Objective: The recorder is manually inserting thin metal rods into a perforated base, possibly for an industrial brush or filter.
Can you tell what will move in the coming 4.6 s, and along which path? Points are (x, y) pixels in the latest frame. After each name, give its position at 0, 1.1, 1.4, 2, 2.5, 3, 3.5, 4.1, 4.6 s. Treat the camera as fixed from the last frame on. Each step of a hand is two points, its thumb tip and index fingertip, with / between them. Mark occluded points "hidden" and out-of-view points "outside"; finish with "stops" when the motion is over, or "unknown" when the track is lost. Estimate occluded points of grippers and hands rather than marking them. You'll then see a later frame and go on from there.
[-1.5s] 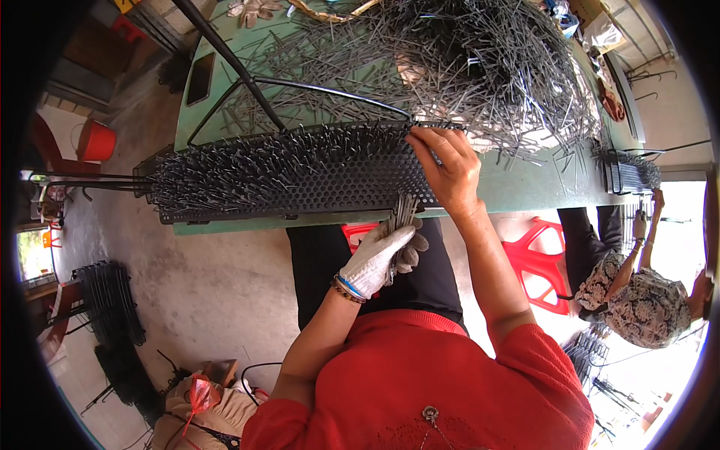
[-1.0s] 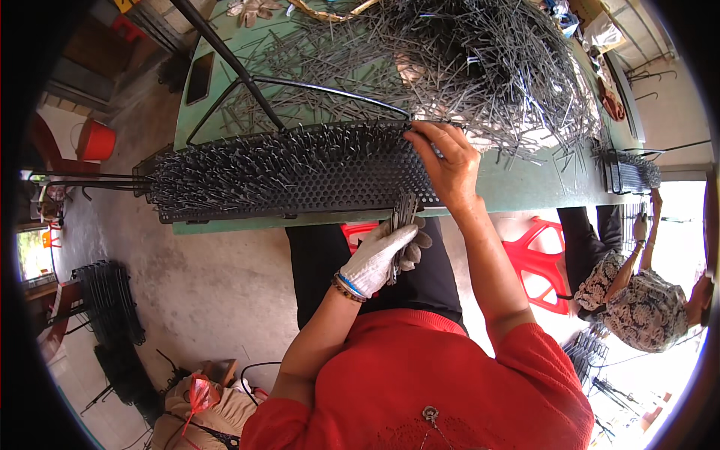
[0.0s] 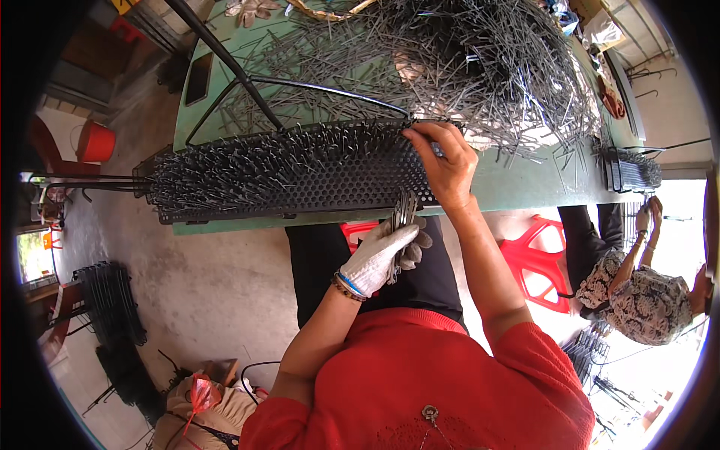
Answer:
thin metal rod: hidden hidden hidden hidden hidden (421, 207) (434, 124) hidden hidden
right hand: (413, 134)/(420, 126) (414, 143)/(417, 131) (412, 145)/(415, 134) (410, 143)/(417, 132) (422, 165)/(425, 159) (434, 175)/(433, 174) (446, 114)/(451, 108) (431, 128)/(436, 121) (431, 131)/(437, 125)

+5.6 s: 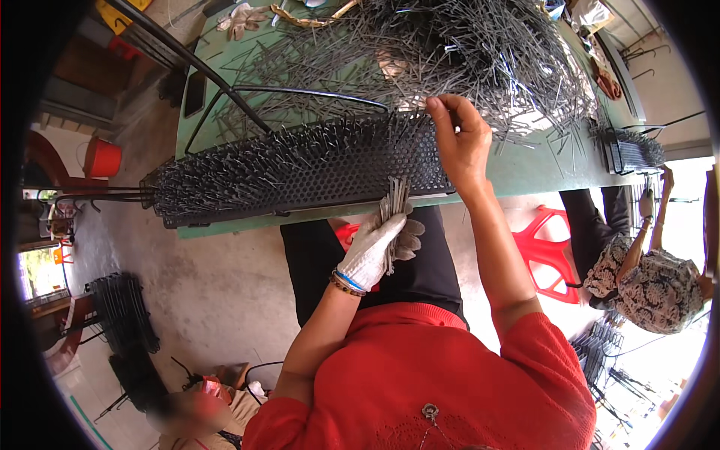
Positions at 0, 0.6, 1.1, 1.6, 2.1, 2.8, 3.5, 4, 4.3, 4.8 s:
thin metal rod: hidden hidden hidden hidden (397, 194) (426, 117) (415, 118) (419, 118) hidden hidden
right hand: (432, 102)/(436, 101) (421, 107)/(427, 103) (405, 117)/(409, 115) (398, 124)/(404, 118) (399, 172)/(402, 172) (443, 99)/(445, 94) (430, 106)/(430, 98) (433, 107)/(435, 100) (421, 122)/(420, 113) (420, 152)/(422, 141)

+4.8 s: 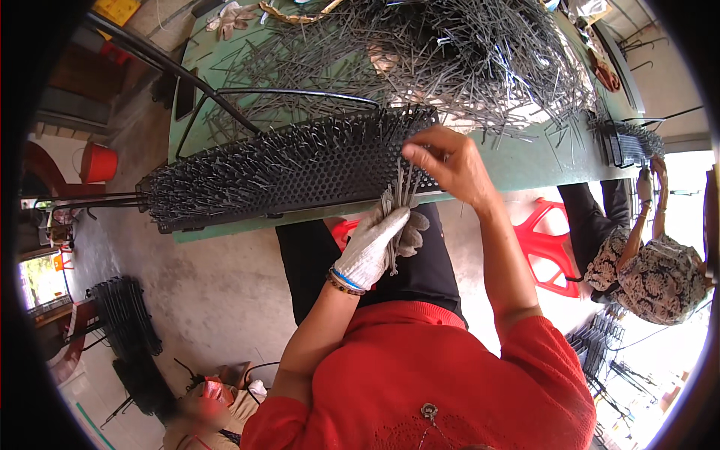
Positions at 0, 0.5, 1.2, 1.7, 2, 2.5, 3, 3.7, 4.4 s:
thin metal rod: (408, 179) (444, 122) hidden hidden hidden hidden hidden hidden hidden
thin metal rod: hidden hidden hidden (409, 191) (407, 191) (410, 189) (407, 207) (415, 116) hidden
right hand: (413, 149)/(414, 138) (452, 112)/(450, 103) (432, 105)/(432, 94) (415, 165)/(420, 162) (412, 174)/(416, 176) (416, 173)/(417, 177) (414, 181)/(416, 182) (429, 103)/(430, 98) (407, 125)/(411, 115)

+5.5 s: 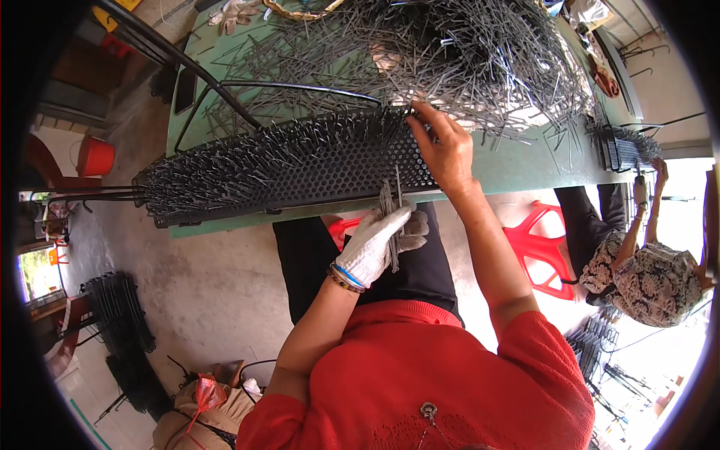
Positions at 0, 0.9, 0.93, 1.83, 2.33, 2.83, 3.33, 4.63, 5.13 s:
thin metal rod: (398, 184) (400, 182) (400, 184) (424, 117) (409, 112) hidden hidden hidden hidden
right hand: (413, 121)/(417, 104) (412, 146)/(414, 135) (410, 152)/(412, 142) (438, 104)/(441, 94) (424, 111)/(424, 101) (423, 125)/(429, 112) (466, 117)/(463, 109) (437, 115)/(437, 101) (436, 148)/(433, 146)

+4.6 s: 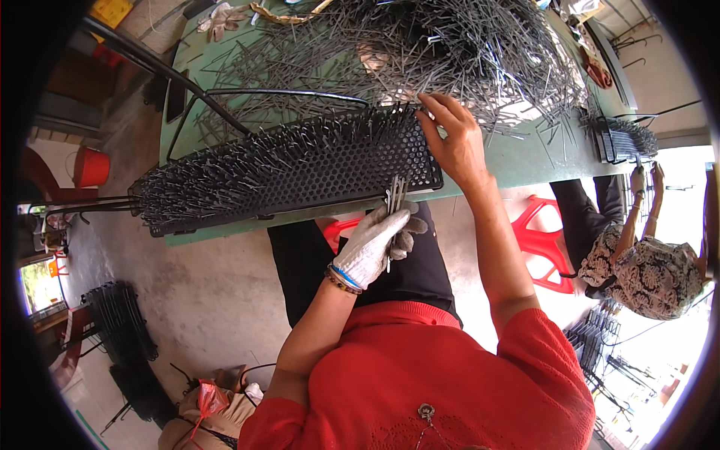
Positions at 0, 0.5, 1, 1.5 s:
thin metal rod: hidden (416, 175) (432, 108) (429, 111)
right hand: (425, 113)/(424, 99) (425, 147)/(422, 145) (451, 94)/(454, 85) (432, 117)/(437, 111)

